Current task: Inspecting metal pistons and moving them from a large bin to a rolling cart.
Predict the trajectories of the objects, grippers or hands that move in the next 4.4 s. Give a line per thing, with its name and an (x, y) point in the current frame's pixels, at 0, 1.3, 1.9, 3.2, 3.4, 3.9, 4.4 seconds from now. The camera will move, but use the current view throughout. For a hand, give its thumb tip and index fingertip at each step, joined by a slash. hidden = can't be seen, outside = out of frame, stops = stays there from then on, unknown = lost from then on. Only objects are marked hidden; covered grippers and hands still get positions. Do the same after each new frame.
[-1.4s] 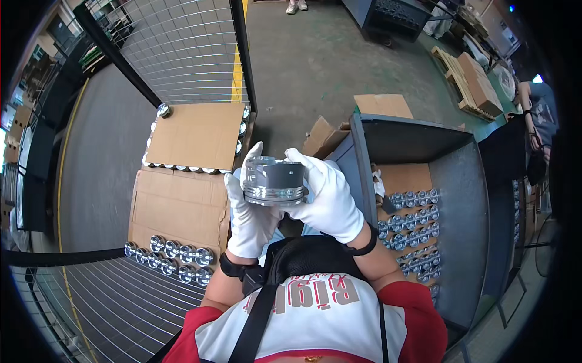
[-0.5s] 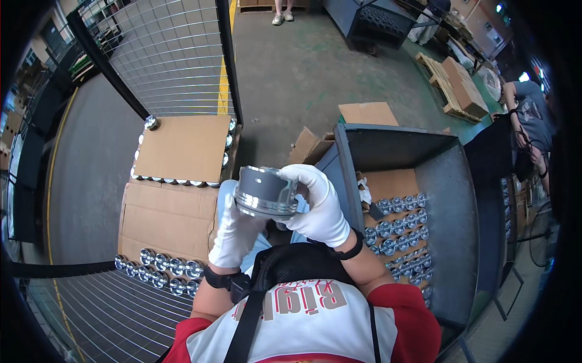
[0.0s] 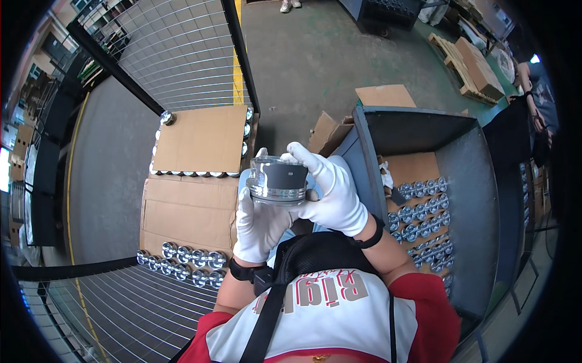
shiny metal piston: (278, 181) (272, 193) (246, 199) (151, 244) (162, 250) (171, 252) (157, 248)
left hand: (235, 193)/(272, 159) (269, 220)/(252, 157) (217, 217)/(255, 167) (154, 244)/(145, 240) (160, 251)/(155, 246) (161, 244)/(151, 239) (262, 212)/(267, 203)
right hand: (289, 207)/(293, 143) (277, 221)/(288, 147) (310, 168)/(311, 116) (400, 199)/(406, 201) (406, 200)/(413, 202) (387, 200)/(407, 204) (393, 196)/(400, 197)

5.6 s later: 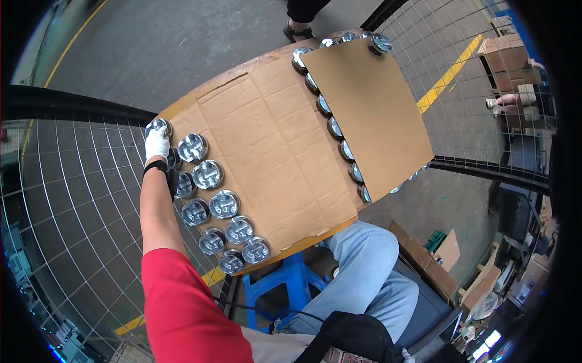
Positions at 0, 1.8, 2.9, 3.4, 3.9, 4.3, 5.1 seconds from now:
shiny metal piston: hidden hidden (288, 352) (364, 362) outside hidden hidden
left hand: (166, 137)/(166, 128) (342, 317)/(341, 314) (393, 330)/(393, 325) (360, 333)/(363, 326) outside outside outside
right hand: (402, 351)/(401, 351) (320, 359)/(318, 358) (288, 348)/(289, 354) outside/(370, 359) outside/(434, 362) unknown

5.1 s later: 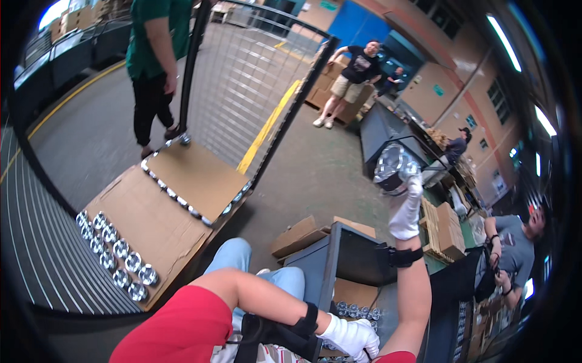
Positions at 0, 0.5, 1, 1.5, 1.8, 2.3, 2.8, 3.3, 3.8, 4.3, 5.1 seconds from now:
shiny metal piston: (396, 170) (398, 196) (303, 265) (286, 262) (284, 270) (289, 274) (293, 271) (294, 270) (288, 279) (284, 276) (289, 273)
left hand: outside/(370, 359) (344, 358)/(352, 359) (282, 254)/(292, 251) (270, 252)/(285, 254) (272, 262)/(286, 266) (277, 253)/(288, 257) (269, 247)/(278, 261) (279, 260)/(286, 271) (283, 288)/(293, 259) (283, 296)/(280, 252) (284, 285)/(284, 238)
right hand: (414, 174)/(404, 156) (419, 215)/(407, 190) (292, 277)/(323, 249) (308, 269)/(308, 258) (299, 275)/(295, 270) (301, 279)/(298, 274) (306, 275)/(302, 272) (306, 275)/(304, 270) (302, 287)/(309, 277) (303, 281)/(306, 270) (290, 291)/(310, 271)

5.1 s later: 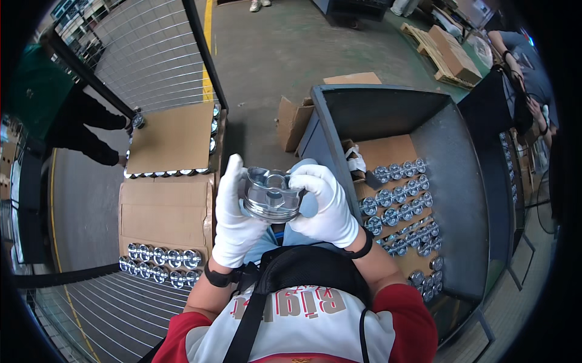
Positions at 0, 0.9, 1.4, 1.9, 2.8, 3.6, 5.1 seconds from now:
shiny metal piston: (271, 194) (273, 200) (274, 198) (278, 195) (261, 204) (303, 191) (368, 258)
left hand: (279, 208)/(236, 158) (276, 221)/(259, 179) (273, 212)/(258, 180) (287, 225)/(253, 161) (249, 219)/(258, 170) (282, 222)/(278, 155) (227, 201)/(231, 200)
right hand: (289, 212)/(290, 180) (289, 214)/(280, 174) (285, 221)/(284, 164) (294, 205)/(298, 187) (271, 236)/(280, 177) (298, 210)/(308, 151) (355, 263)/(358, 262)

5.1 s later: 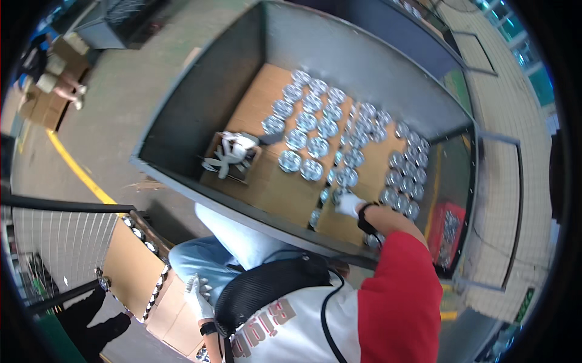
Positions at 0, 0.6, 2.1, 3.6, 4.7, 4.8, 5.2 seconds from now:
shiny metal piston: hidden hidden hidden hidden (373, 231) (370, 220) (364, 343)
left hand: (196, 278)/(198, 274) (191, 277)/(193, 272) (200, 251)/(212, 254) (253, 277)/(257, 279) (243, 277)/(248, 280) (245, 278)/(247, 278) (266, 286)/(272, 261)
right hand: (337, 210)/(339, 205) (358, 196)/(358, 188) (366, 242)/(356, 238) (390, 206)/(388, 201) (360, 238)/(367, 221) (357, 227)/(362, 206) (327, 267)/(324, 237)

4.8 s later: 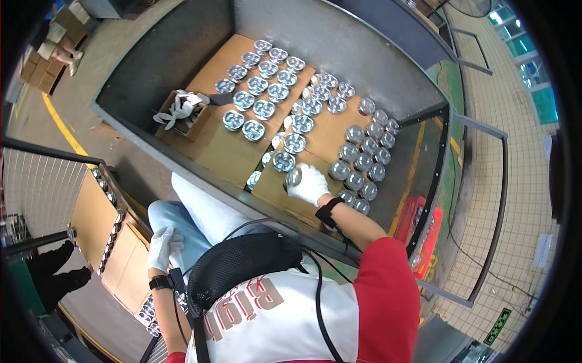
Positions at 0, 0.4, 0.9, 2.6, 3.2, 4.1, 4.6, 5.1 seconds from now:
shiny metal piston: (296, 180) (114, 230) (97, 267) (66, 247) (70, 230) (67, 219) hidden hidden
left hand: (169, 226)/(174, 228) (138, 202)/(154, 185) (123, 239)/(125, 220) (98, 245)/(103, 242) (132, 245)/(133, 263) (167, 244)/(165, 236) (168, 234)/(166, 228) (163, 246)/(157, 234)
right hand: (291, 191)/(300, 170) (188, 192)/(153, 138) (138, 211)/(113, 182) (84, 238)/(81, 227) (82, 222)/(75, 212) (188, 140)/(194, 104) (274, 225)/(287, 213) (342, 199)/(348, 196)

